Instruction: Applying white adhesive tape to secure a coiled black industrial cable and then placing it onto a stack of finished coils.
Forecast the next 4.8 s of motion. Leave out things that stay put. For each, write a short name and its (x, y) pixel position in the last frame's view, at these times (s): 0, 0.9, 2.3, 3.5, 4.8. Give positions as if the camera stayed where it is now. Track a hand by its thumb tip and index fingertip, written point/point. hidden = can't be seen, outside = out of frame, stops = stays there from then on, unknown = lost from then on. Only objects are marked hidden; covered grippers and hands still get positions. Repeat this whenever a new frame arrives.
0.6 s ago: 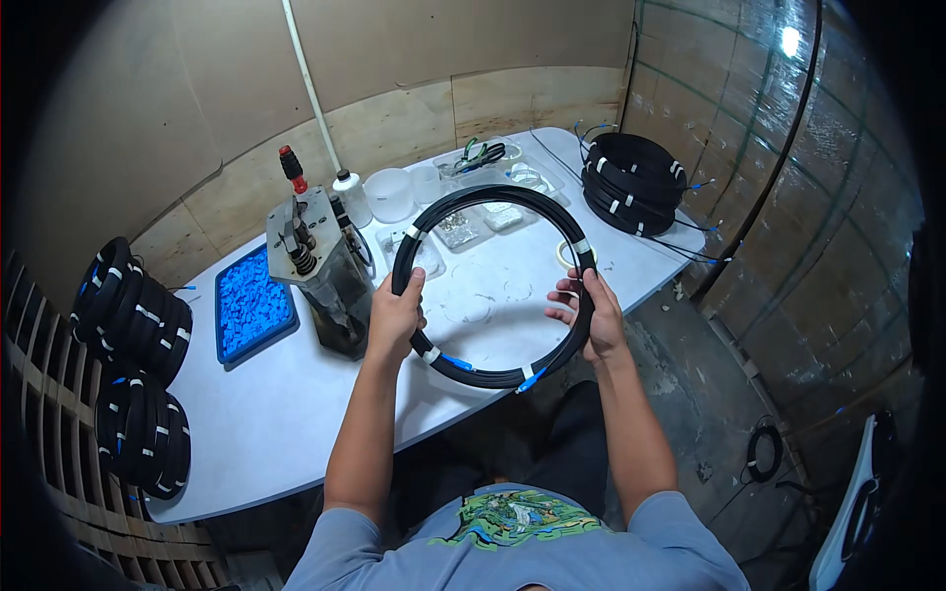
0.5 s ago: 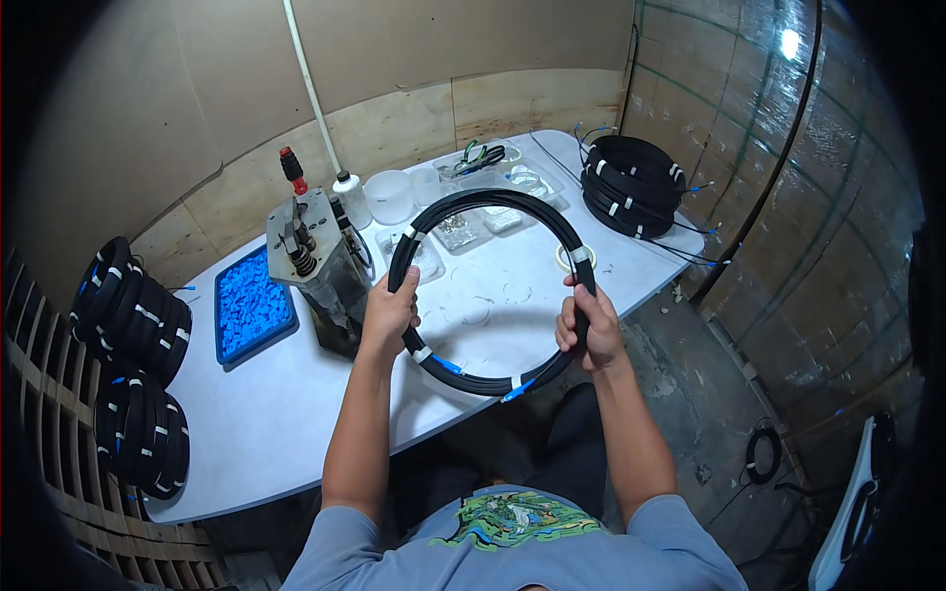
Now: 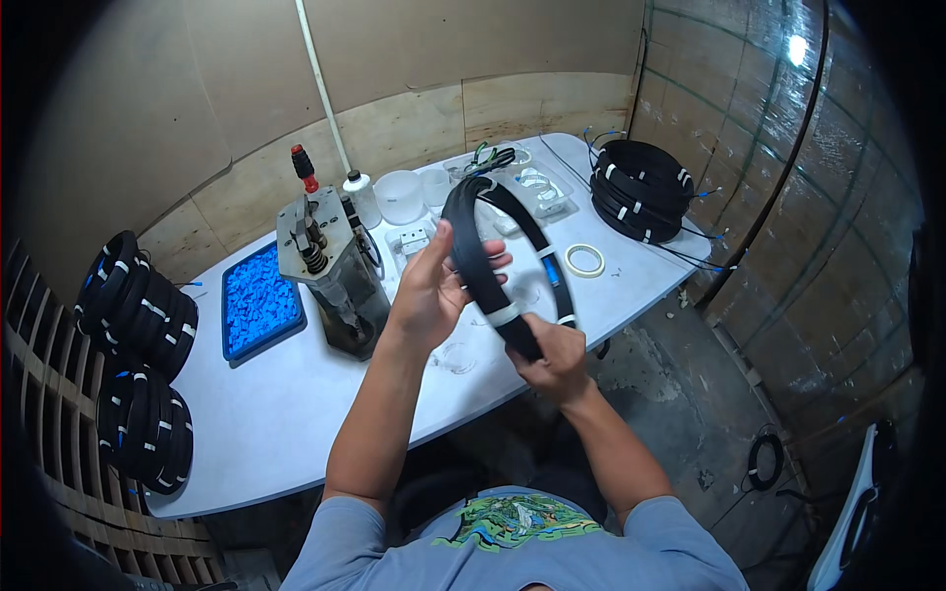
black cable coil with white tape: (507, 269) (467, 269) (437, 297) (254, 409) (121, 411)
left hand: (431, 225)/(468, 235) (380, 298)/(378, 307) (350, 310)/(351, 338) (215, 462)/(214, 462) (109, 452)/(114, 456)
right hand: (511, 340)/(522, 315) (558, 278)/(558, 260) (534, 293)/(528, 286) (315, 341)/(303, 302) (126, 354)/(123, 335)

